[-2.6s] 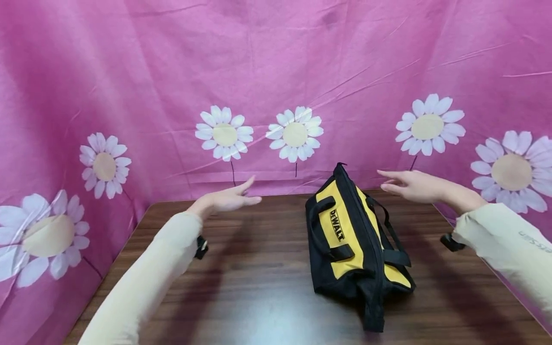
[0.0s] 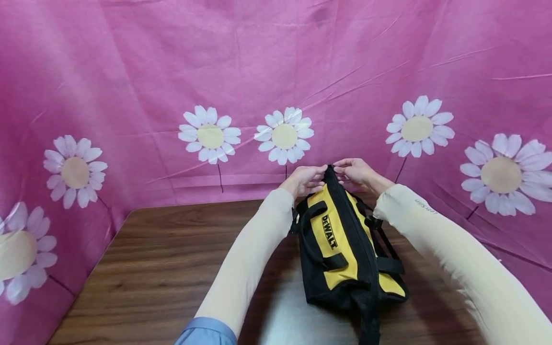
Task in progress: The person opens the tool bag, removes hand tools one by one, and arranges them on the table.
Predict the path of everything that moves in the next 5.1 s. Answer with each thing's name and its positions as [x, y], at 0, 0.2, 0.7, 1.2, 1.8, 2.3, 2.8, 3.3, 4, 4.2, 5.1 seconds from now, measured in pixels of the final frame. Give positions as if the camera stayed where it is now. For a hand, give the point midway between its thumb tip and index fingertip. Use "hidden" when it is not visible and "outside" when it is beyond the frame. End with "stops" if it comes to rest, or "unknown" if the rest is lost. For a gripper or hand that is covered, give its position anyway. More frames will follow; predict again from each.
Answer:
left hand: [335, 168] [337, 166] [341, 168] [338, 166] [337, 166] [336, 168] [338, 168] [341, 170] [340, 174] [338, 171] [354, 193]
right hand: [340, 167] [340, 167] [340, 167] [342, 169] [342, 172] [343, 172] [344, 175] [345, 178] [357, 196] [362, 201] [379, 231]

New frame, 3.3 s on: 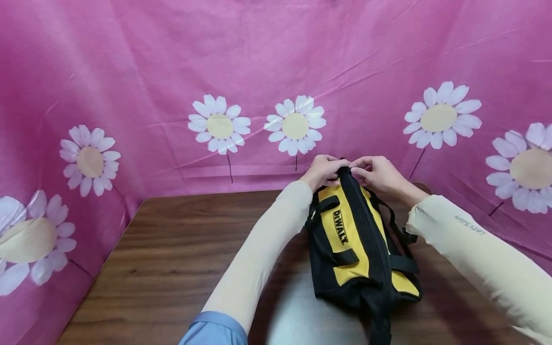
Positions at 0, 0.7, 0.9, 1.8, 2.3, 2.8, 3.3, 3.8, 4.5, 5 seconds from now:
black and yellow DeWalt tool bag: [362, 245] [363, 243] [362, 239] [364, 235] [364, 236] [362, 234] [364, 235] stops
left hand: [354, 163] [352, 167] [351, 164] [367, 187] [379, 225] [378, 224] [375, 221] [363, 216] [341, 215] [353, 197]
right hand: [358, 171] [371, 190] [376, 196] [393, 227] [394, 234] [392, 236] [401, 245] [413, 262] [435, 301] [426, 220]

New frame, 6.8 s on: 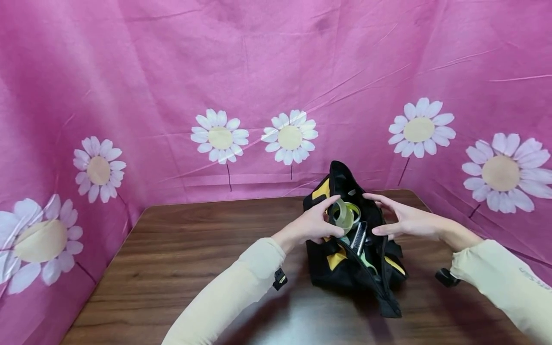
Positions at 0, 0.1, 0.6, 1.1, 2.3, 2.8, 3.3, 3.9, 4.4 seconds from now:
left hand: [349, 215] [348, 217] [330, 224] [325, 221] [310, 238] [315, 241] [323, 233] [316, 243] [328, 228]
right hand: [378, 213] [379, 214] [394, 222] [398, 219] [403, 237] [401, 236] [409, 234] [403, 237] [410, 236]

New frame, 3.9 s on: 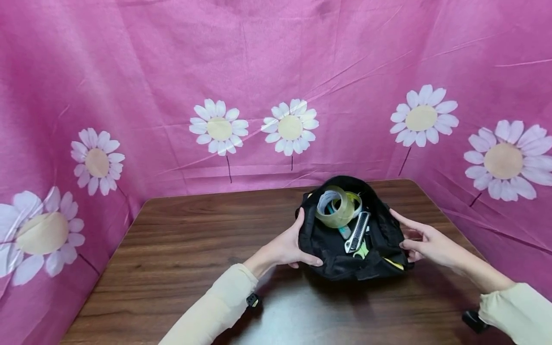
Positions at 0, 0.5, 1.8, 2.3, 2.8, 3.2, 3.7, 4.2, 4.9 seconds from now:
roll of clear packing tape: [334, 207] [334, 207] [334, 207] [338, 210] [338, 208] [338, 208] [340, 208] [354, 201] [353, 177]
left hand: [318, 234] [329, 219] [366, 180] [353, 196] [359, 205] [358, 214] [352, 209] [367, 198] [372, 165]

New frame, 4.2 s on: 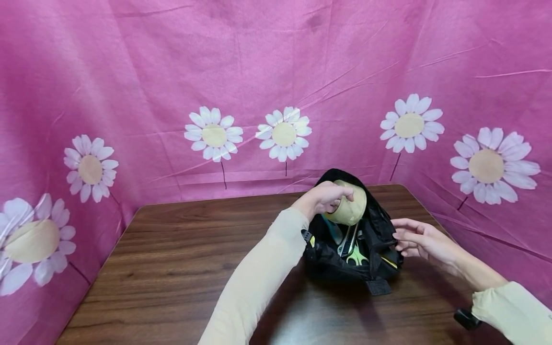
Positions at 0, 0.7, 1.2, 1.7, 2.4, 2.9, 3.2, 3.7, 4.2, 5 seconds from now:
roll of clear packing tape: [345, 203] [343, 179] [320, 167] [293, 166] [260, 193] [262, 219] [266, 221] [271, 221] stops
left hand: [359, 201] [363, 169] [328, 163] [295, 160] [258, 185] [259, 213] [266, 216] [271, 216] [265, 218] [260, 213]

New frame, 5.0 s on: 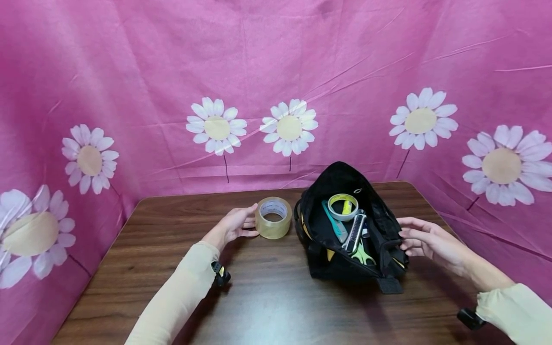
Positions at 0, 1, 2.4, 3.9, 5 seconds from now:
left hand: [263, 210] [264, 212] [309, 178] [386, 186] [366, 217]
right hand: [408, 230] [411, 230] [411, 229] [417, 213] [416, 216]

